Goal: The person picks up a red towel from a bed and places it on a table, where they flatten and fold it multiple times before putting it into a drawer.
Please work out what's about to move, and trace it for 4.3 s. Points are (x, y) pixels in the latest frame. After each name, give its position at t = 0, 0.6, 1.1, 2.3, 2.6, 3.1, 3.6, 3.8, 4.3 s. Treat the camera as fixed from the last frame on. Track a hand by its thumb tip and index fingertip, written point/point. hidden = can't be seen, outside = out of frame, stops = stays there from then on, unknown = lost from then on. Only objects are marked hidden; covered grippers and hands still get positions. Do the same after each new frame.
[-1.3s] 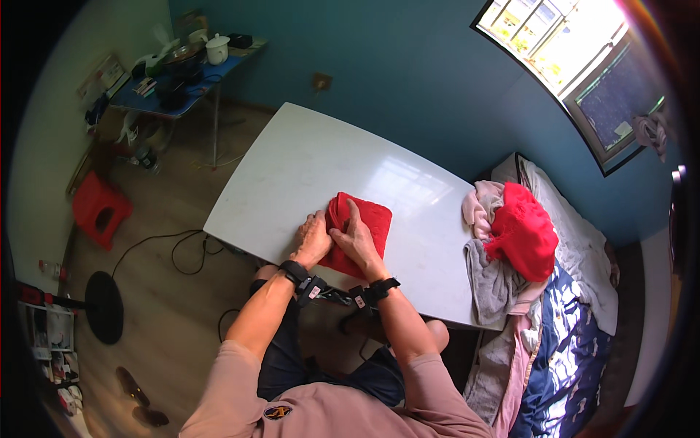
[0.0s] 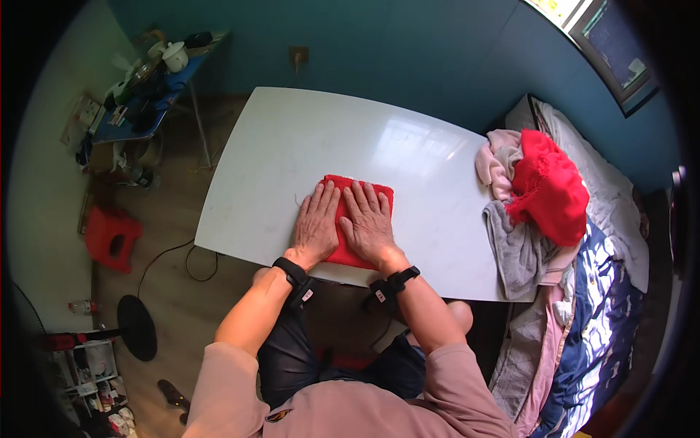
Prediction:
folded red towel: (352, 221) (348, 222) (353, 229) (404, 310) (400, 310) (410, 310) (423, 320) (443, 316) (415, 329)
white table drawer: hidden hidden hidden (447, 289) (444, 289) (449, 300) (444, 332) (442, 341) (442, 341)
left hand: (332, 222)/(335, 191) (326, 221)/(330, 190) (325, 226)/(337, 186) (374, 310)/(385, 282) (368, 311)/(380, 284) (380, 309)/(391, 286) (400, 317)/(409, 297) (423, 322)/(429, 299) (405, 328)/(409, 325)
right hand: (342, 220)/(348, 190) (352, 221)/(369, 187) (363, 248)/(370, 234) (449, 291)/(446, 288) (444, 294)/(446, 294) (444, 315)/(448, 316) (442, 357)/(439, 356) (427, 373)/(417, 361) (428, 335)/(428, 326)

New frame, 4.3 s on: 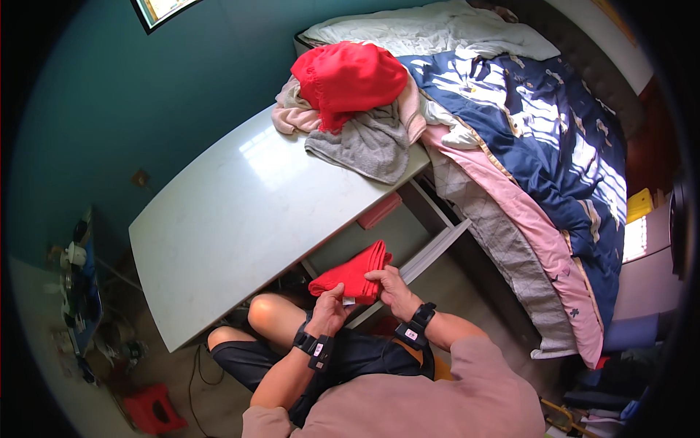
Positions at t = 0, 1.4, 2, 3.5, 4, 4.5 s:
folded red towel: (353, 275) hidden (341, 248) hidden hidden hidden
white table drawer: (398, 254) (398, 254) (398, 254) (386, 252) (364, 225) (362, 225)
folded salmon-pink towel: (380, 210) hidden (391, 239) (381, 68) stops
left hand: (341, 282)/(346, 277) (244, 342)/(244, 338) (241, 336)/(242, 333) (239, 337)/(239, 334) (238, 334)/(239, 332) (238, 331)/(238, 327)
right hand: (367, 271)/(363, 263) (378, 216)/(381, 216) (402, 229)/(402, 232) (391, 284)/(388, 280) (354, 241)/(354, 238) (372, 232)/(372, 234)

